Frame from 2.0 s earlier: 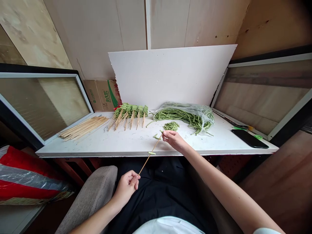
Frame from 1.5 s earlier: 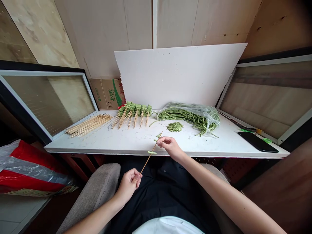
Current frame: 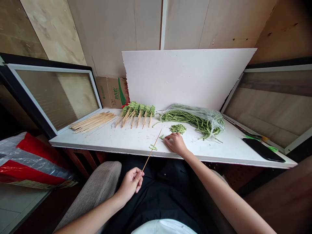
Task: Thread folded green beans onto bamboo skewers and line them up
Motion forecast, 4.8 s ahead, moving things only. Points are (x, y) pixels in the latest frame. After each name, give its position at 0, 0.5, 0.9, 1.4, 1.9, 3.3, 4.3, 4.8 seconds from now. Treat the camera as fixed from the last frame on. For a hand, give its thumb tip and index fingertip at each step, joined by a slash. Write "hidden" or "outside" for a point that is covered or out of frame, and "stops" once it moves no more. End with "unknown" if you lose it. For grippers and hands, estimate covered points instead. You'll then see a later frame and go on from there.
short green bean piece: (154, 146) (157, 149) (158, 150) (158, 150) hidden (158, 150) stops
short green bean piece: (164, 138) (170, 132) (169, 133) stops
right hand: (164, 139)/(165, 140) (172, 133)/(171, 136) (172, 133)/(170, 136) (172, 133)/(170, 136) (170, 135)/(168, 137) stops

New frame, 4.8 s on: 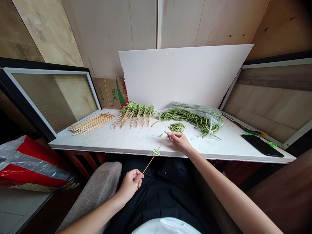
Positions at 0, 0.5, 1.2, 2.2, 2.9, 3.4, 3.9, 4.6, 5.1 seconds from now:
bamboo skewer with bean pieces: (155, 154) (155, 154) (152, 153) (152, 149) (151, 149) (153, 150) (155, 152) stops
short green bean piece: (157, 151) (157, 151) (155, 148) (154, 146) (152, 146) (155, 147) (157, 149) stops
short green bean piece: (167, 133) (167, 134) (159, 139) (155, 144) (153, 144) (156, 145) (158, 147) stops
short green bean piece: (160, 135) (160, 135) (160, 135) hidden (162, 134) (170, 130) (169, 131) stops
right hand: (169, 134)/(168, 136) (169, 135)/(168, 137) (161, 140)/(160, 143) (165, 135)/(161, 138) (162, 134)/(161, 135) (172, 131)/(169, 131) (171, 132)/(168, 133) stops

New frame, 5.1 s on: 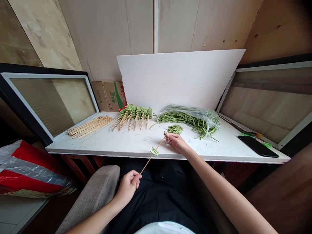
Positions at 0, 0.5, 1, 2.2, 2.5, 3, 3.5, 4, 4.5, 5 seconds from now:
short green bean piece: (165, 134) (165, 134) (165, 135) (162, 134) (162, 134) (162, 134) (159, 136) (153, 141) (151, 146) (150, 149)
right hand: (167, 135)/(165, 136) (167, 135)/(166, 137) (167, 136)/(166, 138) (163, 135)/(163, 138) (163, 135)/(162, 137) (162, 134)/(162, 137) (160, 136)/(160, 140) (154, 143)/(154, 145) (152, 147)/(152, 149) (150, 149)/(152, 152)

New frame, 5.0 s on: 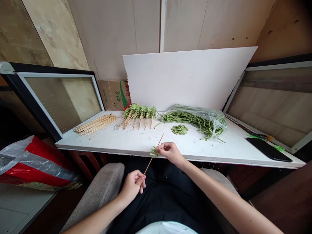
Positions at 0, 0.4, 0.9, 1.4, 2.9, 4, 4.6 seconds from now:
bamboo skewer with bean pieces: (154, 155) (153, 154) (152, 152) (136, 141) hidden (133, 144) (135, 144)
short green bean piece: (154, 153) (153, 152) (153, 149) (138, 139) hidden (137, 141) (137, 142)
short green bean piece: (155, 151) (154, 151) (154, 147) (139, 138) hidden (138, 140) (139, 141)
short green bean piece: (156, 148) (155, 149) (155, 146) (140, 137) hidden (139, 139) (140, 140)
left hand: (147, 174)/(143, 179) (147, 174)/(144, 180) (146, 172)/(145, 178) (123, 156)/(124, 157) unknown
right hand: (156, 149)/(157, 151) (156, 150)/(158, 153) (157, 147)/(156, 151) (162, 141)/(156, 141) (162, 155)/(156, 152) stops

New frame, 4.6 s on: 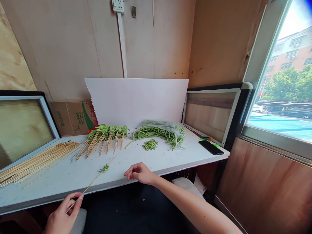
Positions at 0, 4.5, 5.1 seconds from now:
bamboo skewer with bean pieces: (100, 174) (94, 161) (70, 170)
short green bean piece: (104, 170) (103, 164) (100, 161)
short green bean piece: (105, 168) (104, 162) (101, 160)
short green bean piece: (107, 166) (106, 162) (102, 159)
long green bean: hidden (147, 128) (130, 142)
left hand: (82, 198)/(80, 197) (78, 188)/(80, 186) (82, 160)/(84, 158)
right hand: (132, 178)/(126, 177) (158, 134)/(161, 134) (150, 135)/(149, 135)

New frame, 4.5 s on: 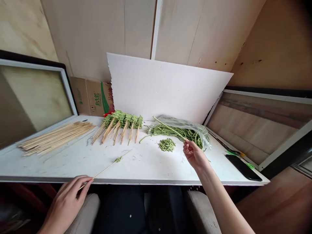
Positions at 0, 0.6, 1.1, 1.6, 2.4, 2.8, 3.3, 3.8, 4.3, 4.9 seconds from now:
bamboo skewer with bean pieces: (112, 164) (99, 173) stops
long green bean: (171, 129) (154, 146) (148, 170) (150, 173) (151, 172) (147, 173) (137, 176) (146, 170) (134, 181) (133, 179)
snapped green bean tip: hidden hidden hidden hidden hidden hidden (152, 171) (151, 170) (176, 143) hidden
left hand: (92, 180)/(93, 178) (98, 154)/(100, 151) (145, 165)/(155, 161) (143, 170)/(153, 166) (154, 176)/(152, 171) (152, 174)/(149, 172) (154, 175)/(152, 171) (154, 172)/(153, 176) (151, 160)/(150, 161) (143, 149)/(141, 149)
right hand: (185, 140)/(187, 140) (182, 145)/(177, 142) (154, 179)/(150, 171) (154, 184)/(156, 171) (157, 175)/(155, 172) (153, 176)/(150, 176) (153, 172)/(151, 171) (153, 170)/(153, 175) (174, 146)/(174, 144) (173, 137)/(172, 141)

